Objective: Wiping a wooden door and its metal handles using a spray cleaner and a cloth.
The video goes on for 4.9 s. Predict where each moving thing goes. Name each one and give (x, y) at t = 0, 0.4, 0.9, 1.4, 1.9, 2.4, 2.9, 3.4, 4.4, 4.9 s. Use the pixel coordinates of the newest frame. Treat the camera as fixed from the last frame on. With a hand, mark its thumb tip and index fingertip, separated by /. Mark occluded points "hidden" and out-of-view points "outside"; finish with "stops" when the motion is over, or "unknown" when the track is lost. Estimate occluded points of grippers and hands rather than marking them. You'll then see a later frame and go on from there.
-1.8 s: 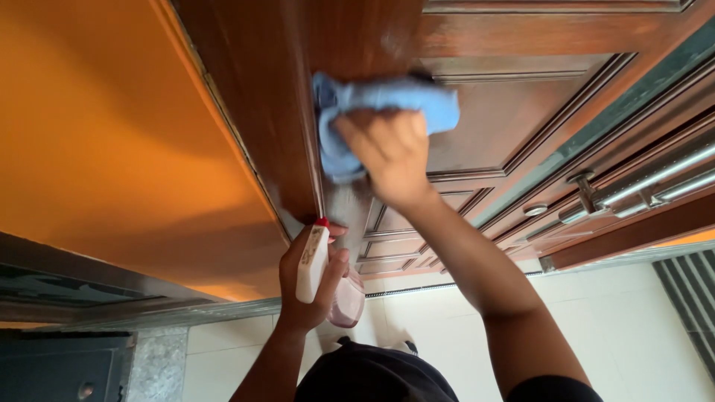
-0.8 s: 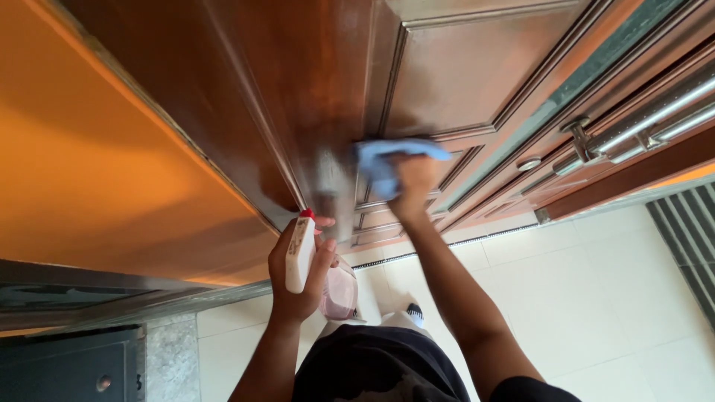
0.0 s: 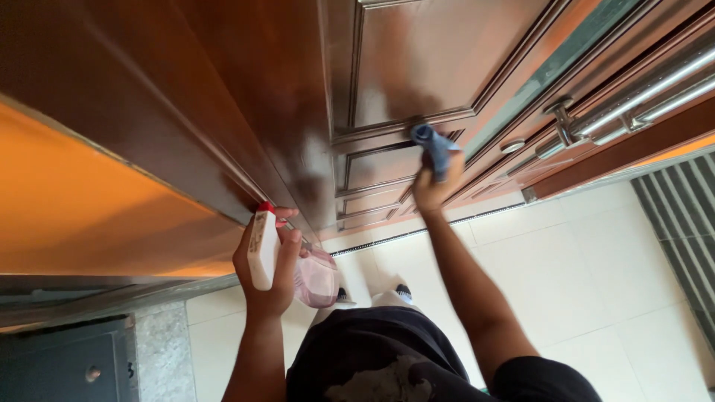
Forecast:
pink spray bottle with white trigger head: (289, 264) (287, 265) (298, 258) (305, 261) (358, 252) (380, 243) (393, 231) (383, 238) (407, 261) (405, 256)
blue cloth: (436, 150) (340, 181) (392, 181) (454, 195) (493, 213) (505, 213) (631, 186) (652, 147) (543, 158) (685, 77)
left hand: (297, 231)/(290, 213) (294, 232)/(289, 213) (305, 228)/(301, 208) (310, 229)/(306, 210) (368, 220)/(364, 203) (393, 213)/(389, 192) (410, 201)/(408, 183) (395, 210)/(392, 193) (411, 229)/(399, 210) (409, 224)/(398, 204)
right hand: (428, 158)/(430, 144) (339, 190)/(337, 178) (396, 193)/(391, 178) (457, 186)/(462, 183) (504, 206)/(503, 196) (520, 205)/(516, 194) (652, 182)/(654, 172) (668, 128)/(670, 115) (541, 148)/(537, 146) (661, 85)/(682, 56)

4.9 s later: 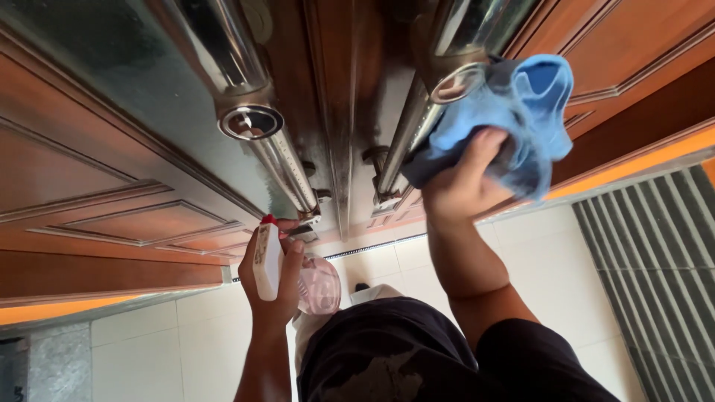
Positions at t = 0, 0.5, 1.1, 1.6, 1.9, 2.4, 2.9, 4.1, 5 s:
pink spray bottle with white trigger head: (293, 275) (287, 272) (287, 269) (285, 267) (292, 263) (292, 257) (292, 254) (289, 249) (284, 252)
blue cloth: (497, 128) (396, 191) (465, 125) (403, 163) (390, 195) (418, 87) (395, 127) (439, 155) (458, 93)
left hand: (298, 243)/(290, 223) (294, 239)/(286, 222) (295, 236)/(289, 217) (292, 234)/(285, 217) (299, 231)/(294, 214) (302, 224)/(296, 205) (300, 223)/(293, 203) (297, 221)/(288, 202) (290, 224)/(280, 203)
right hand: (482, 132)/(495, 112) (364, 209)/(381, 192) (459, 118)/(463, 113) (379, 183)/(394, 174) (385, 206)/(387, 201) (420, 75)/(417, 53) (396, 116)/(389, 110) (403, 150)/(439, 123) (411, 62)/(445, 52)

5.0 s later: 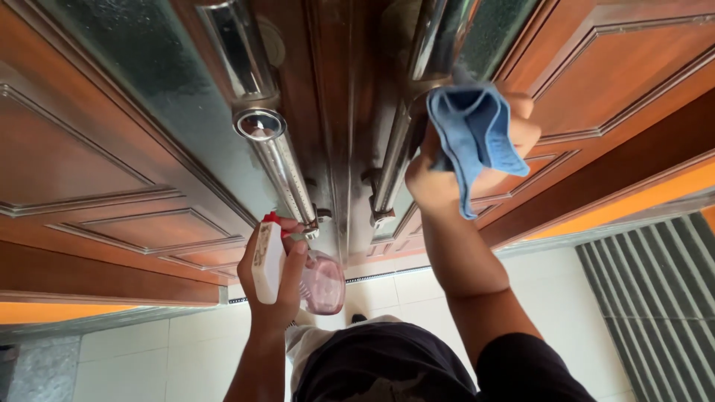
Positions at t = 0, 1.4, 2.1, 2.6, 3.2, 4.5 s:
pink spray bottle with white trigger head: (294, 272) (293, 269) (294, 277) (289, 292) (262, 341) (302, 338)
blue cloth: (474, 138) (404, 188) (376, 226) (385, 263) (327, 261) (349, 253)
left hand: (302, 246)/(294, 224) (302, 241)/(295, 221) (301, 247)/(292, 226) (303, 262)/(295, 242) (288, 311)/(284, 286) (329, 340)/(328, 295)
right hand: (432, 108)/(463, 102) (364, 206)/(372, 188) (364, 246)/(358, 227) (383, 258)/(380, 248) (349, 253)/(325, 244) (380, 273)/(359, 249)

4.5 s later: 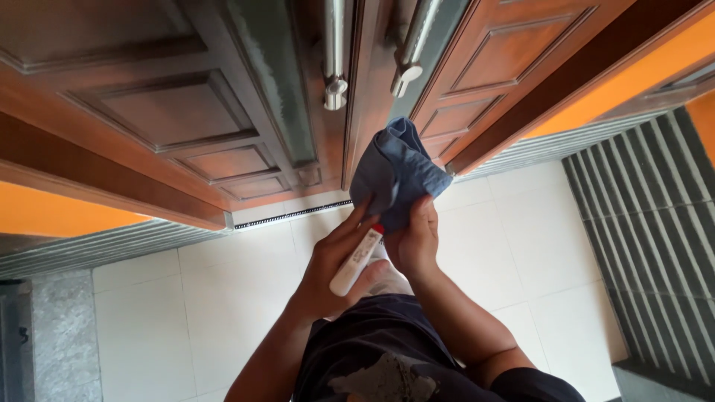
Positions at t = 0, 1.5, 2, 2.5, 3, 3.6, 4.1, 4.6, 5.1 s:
pink spray bottle with white trigger head: (355, 266) (325, 255) (301, 259) (278, 259) (288, 242) (326, 222) (347, 217) (330, 215) (329, 208)
blue cloth: (398, 175) (360, 191) (439, 157) (356, 127) (358, 97) (403, 113) (411, 118) (448, 93) (429, 57)
left hand: (384, 267)/(380, 221) (342, 233)/(328, 196) (318, 234)/(299, 190) (292, 231)/(272, 191) (299, 213)/(283, 183) (349, 197)/(342, 158) (383, 213)/(386, 169) (362, 209)/(369, 153) (360, 194)/(363, 148)
right hand: (430, 197)/(404, 172) (392, 201)/(366, 174) (466, 170)/(457, 126) (362, 148)/(358, 94) (343, 116)/(412, 61) (429, 109)/(419, 82) (384, 198)/(428, 104) (398, 111)/(420, 82) (438, 91)/(445, 81)

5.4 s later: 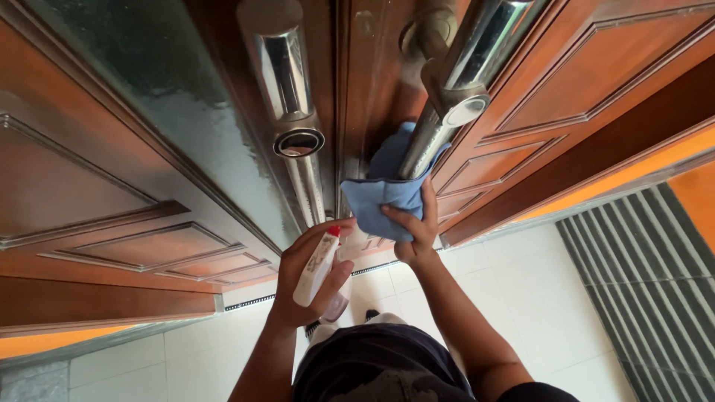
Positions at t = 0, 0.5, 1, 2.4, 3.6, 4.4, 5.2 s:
pink spray bottle with white trigger head: (321, 278) (326, 276) (309, 279) (337, 284) (348, 287) (321, 290) (316, 287)
blue cloth: (391, 194) (393, 190) (430, 176) (481, 179) (438, 223) (421, 221) (397, 218)
left hand: (347, 264)/(348, 227) (353, 263)/(354, 228) (339, 265)/(338, 230) (362, 275)/(367, 244) (370, 280)/(375, 250) (340, 277)/(340, 243) (335, 272)/(329, 240)
right hand: (402, 218)/(389, 206) (414, 213)/(420, 193) (468, 165)/(473, 138) (505, 193)/(517, 161) (435, 225)/(428, 213) (424, 214)/(425, 212) (400, 205)/(388, 203)

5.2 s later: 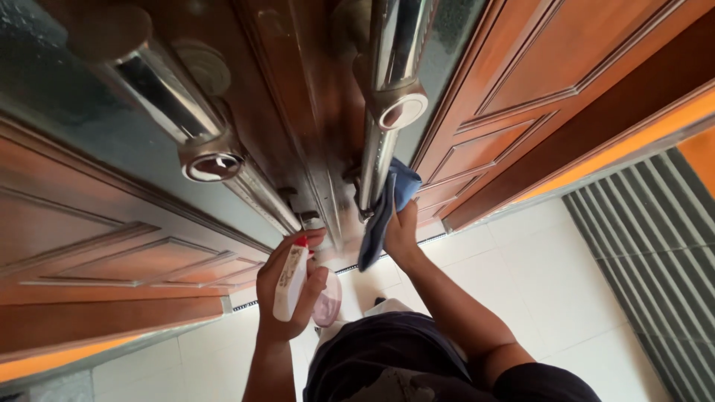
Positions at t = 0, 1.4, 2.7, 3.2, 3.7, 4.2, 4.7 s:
pink spray bottle with white trigger head: (303, 288) (290, 288) (269, 287) (287, 275) (282, 278) (291, 275) (313, 268)
blue cloth: (388, 208) (348, 213) (360, 179) (397, 197) (413, 174) (459, 125) (434, 182)
left hand: (322, 270)/(312, 238) (306, 269)/(295, 236) (288, 269)/(278, 240) (308, 257)/(305, 227) (299, 258)/(296, 231) (311, 256)/(309, 228) (333, 252)/(335, 226)
right hand: (389, 194)/(378, 193) (361, 201)/(346, 205) (369, 172)/(384, 137) (409, 197)/(393, 196) (424, 168)/(423, 155) (474, 123)/(463, 113) (454, 175)/(433, 172)

